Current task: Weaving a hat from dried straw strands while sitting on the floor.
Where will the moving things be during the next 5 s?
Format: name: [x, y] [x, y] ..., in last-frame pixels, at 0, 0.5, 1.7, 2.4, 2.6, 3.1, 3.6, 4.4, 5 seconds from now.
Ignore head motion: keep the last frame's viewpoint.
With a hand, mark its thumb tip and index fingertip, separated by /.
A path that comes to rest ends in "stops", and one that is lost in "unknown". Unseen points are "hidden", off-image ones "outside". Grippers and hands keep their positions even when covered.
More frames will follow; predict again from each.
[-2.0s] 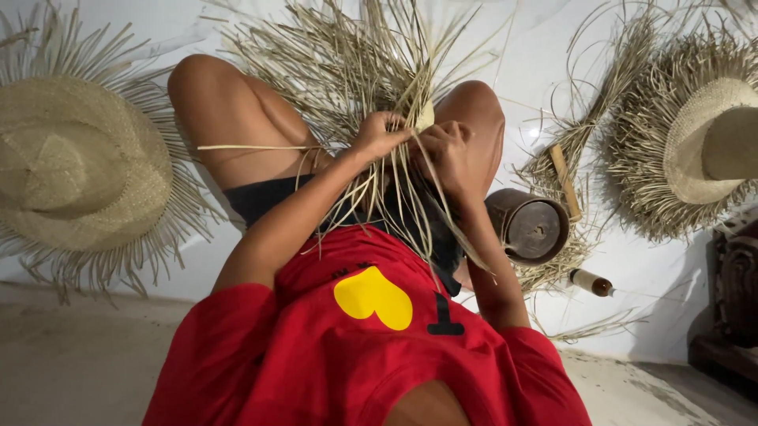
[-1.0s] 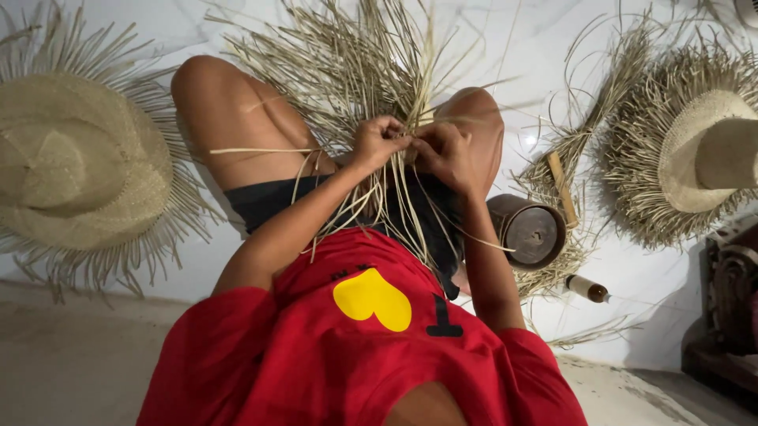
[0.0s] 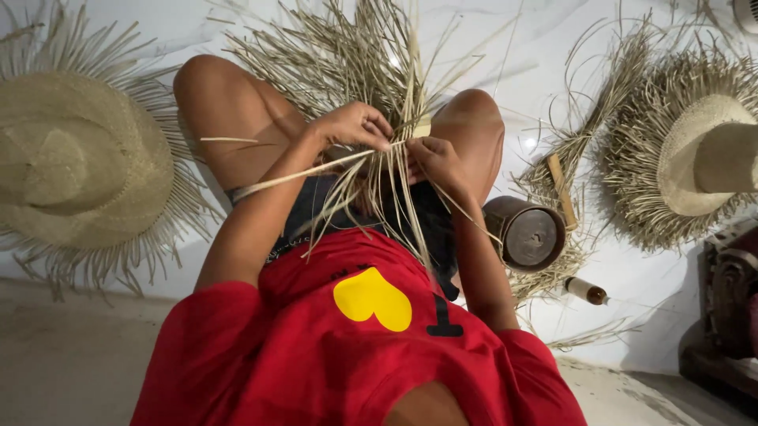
left hand: [388, 151]/[388, 136] [389, 143]/[384, 141] [390, 130]/[391, 129] [391, 136]/[389, 134] [390, 130]/[383, 123] [394, 134]/[396, 132] [397, 135]/[398, 131] [401, 142]/[400, 139] [404, 138]/[396, 139]
right hand: [408, 141]/[405, 153] [416, 138]/[415, 154] [397, 134]/[395, 131] [398, 127]/[403, 126] [392, 128]/[403, 129] [396, 133]/[412, 127] [390, 144]/[400, 144] [407, 139]/[415, 133] [407, 132]/[415, 131]

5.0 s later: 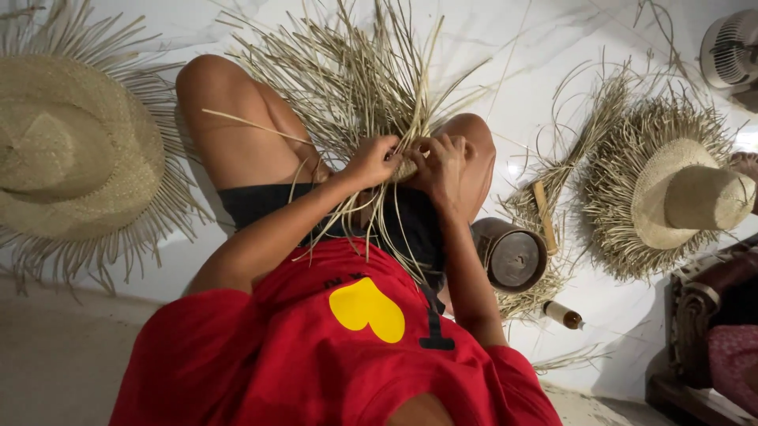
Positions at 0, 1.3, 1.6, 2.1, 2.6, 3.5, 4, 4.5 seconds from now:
partly woven straw hat with long loose strands: [384, 121] [381, 120] [383, 122] [383, 124] [384, 109] [402, 89] [418, 87] [400, 87]
left hand: [402, 156]/[394, 156] [405, 150]/[386, 162] [407, 157]/[385, 164] [402, 157]/[396, 150] [406, 138]/[393, 142] [426, 65]/[402, 65] [402, 196]/[396, 186] [368, 99]/[359, 134]
right hand: [407, 152]/[414, 151] [407, 169]/[415, 163] [409, 173]/[413, 164] [405, 153]/[416, 152] [399, 173]/[403, 148] [392, 121]/[469, 120] [392, 147]/[461, 125] [410, 154]/[459, 117]

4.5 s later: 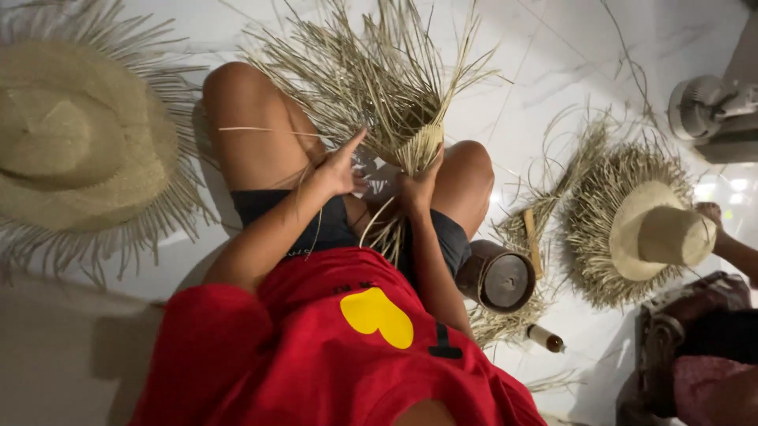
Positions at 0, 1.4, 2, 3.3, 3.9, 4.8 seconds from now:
partly woven straw hat with long loose strands: [397, 112] [397, 108] [405, 104] [428, 62] [392, 153] [403, 139]
left hand: [367, 123]/[355, 155] [383, 109]/[352, 98] [412, 116]/[409, 126] [413, 109]/[416, 106] [370, 207]/[365, 205] [410, 166]/[402, 174]
right hand: [405, 175]/[452, 143] [381, 170]/[426, 145] [405, 149]/[408, 157] [408, 133]/[404, 135] [413, 252]/[410, 235] [429, 224]/[447, 224]

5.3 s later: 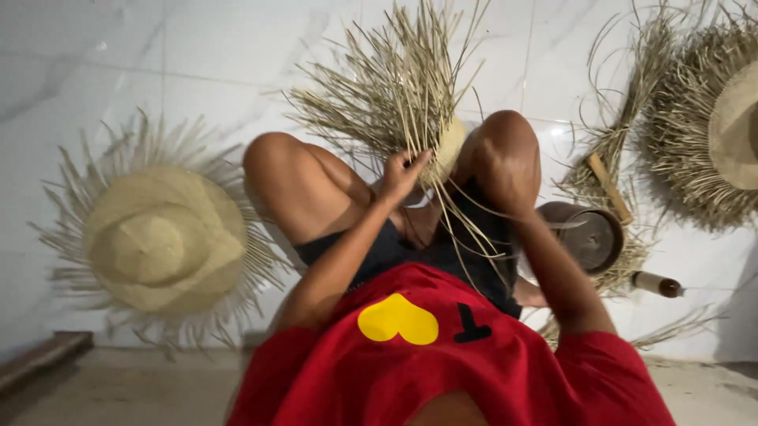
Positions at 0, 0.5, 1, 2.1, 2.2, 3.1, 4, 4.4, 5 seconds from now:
partly woven straw hat with long loose strands: [417, 124] [439, 101] [439, 101] [399, 117] [400, 115] [396, 133] stops
left hand: [432, 154]/[427, 166] [385, 212]/[364, 205] [324, 174]/[317, 202] [415, 150]/[391, 171] [416, 152]/[392, 171] [414, 149]/[397, 177] [401, 175]/[399, 174] stops
right hand: [485, 146]/[478, 160] [480, 166]/[488, 158] [484, 139]/[497, 145] [417, 174]/[425, 174] [423, 160]/[426, 156] [421, 172]/[417, 174] [416, 173]/[418, 186] [431, 161]/[431, 178] [388, 157]/[396, 168]

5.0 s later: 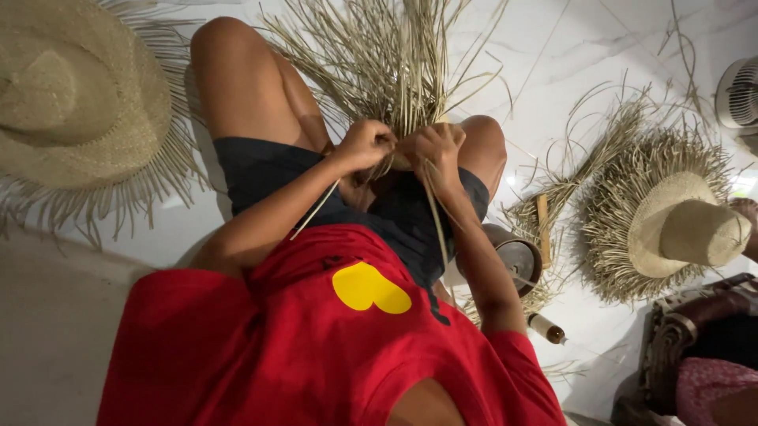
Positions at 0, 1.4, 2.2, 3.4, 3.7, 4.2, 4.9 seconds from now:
left hand: [392, 146]/[390, 145] [395, 146]/[397, 142] [401, 146]/[401, 146] [406, 147]/[400, 147] [405, 145]/[405, 140] [410, 149]/[401, 152] [406, 142]/[398, 148]
right hand: [402, 129]/[406, 143] [393, 149]/[399, 156] [398, 153]/[402, 162] [403, 152]/[412, 161] [407, 149]/[422, 157] [412, 149]/[419, 150] [411, 149]/[411, 162]

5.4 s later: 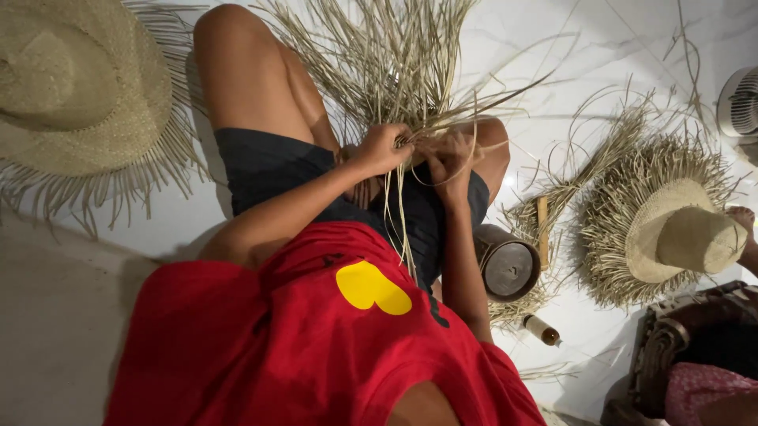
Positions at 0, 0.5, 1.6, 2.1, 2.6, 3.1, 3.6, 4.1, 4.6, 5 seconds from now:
left hand: [413, 146]/[410, 139] [414, 150]/[411, 143] [414, 149]/[402, 141] [415, 136]/[385, 144] [405, 110]/[393, 125] [402, 141]/[389, 131] [390, 138]/[392, 141] [401, 136]/[399, 132] [404, 135]/[402, 134] [402, 142]/[402, 138]
right hand: [416, 145]/[426, 155] [455, 152]/[453, 145] [418, 149]/[416, 143] [385, 160]/[387, 153] [417, 152]/[411, 169] [413, 152]/[413, 166] [412, 148]/[411, 167] [407, 138]/[410, 133] [404, 135]/[420, 139] [414, 131]/[420, 147]

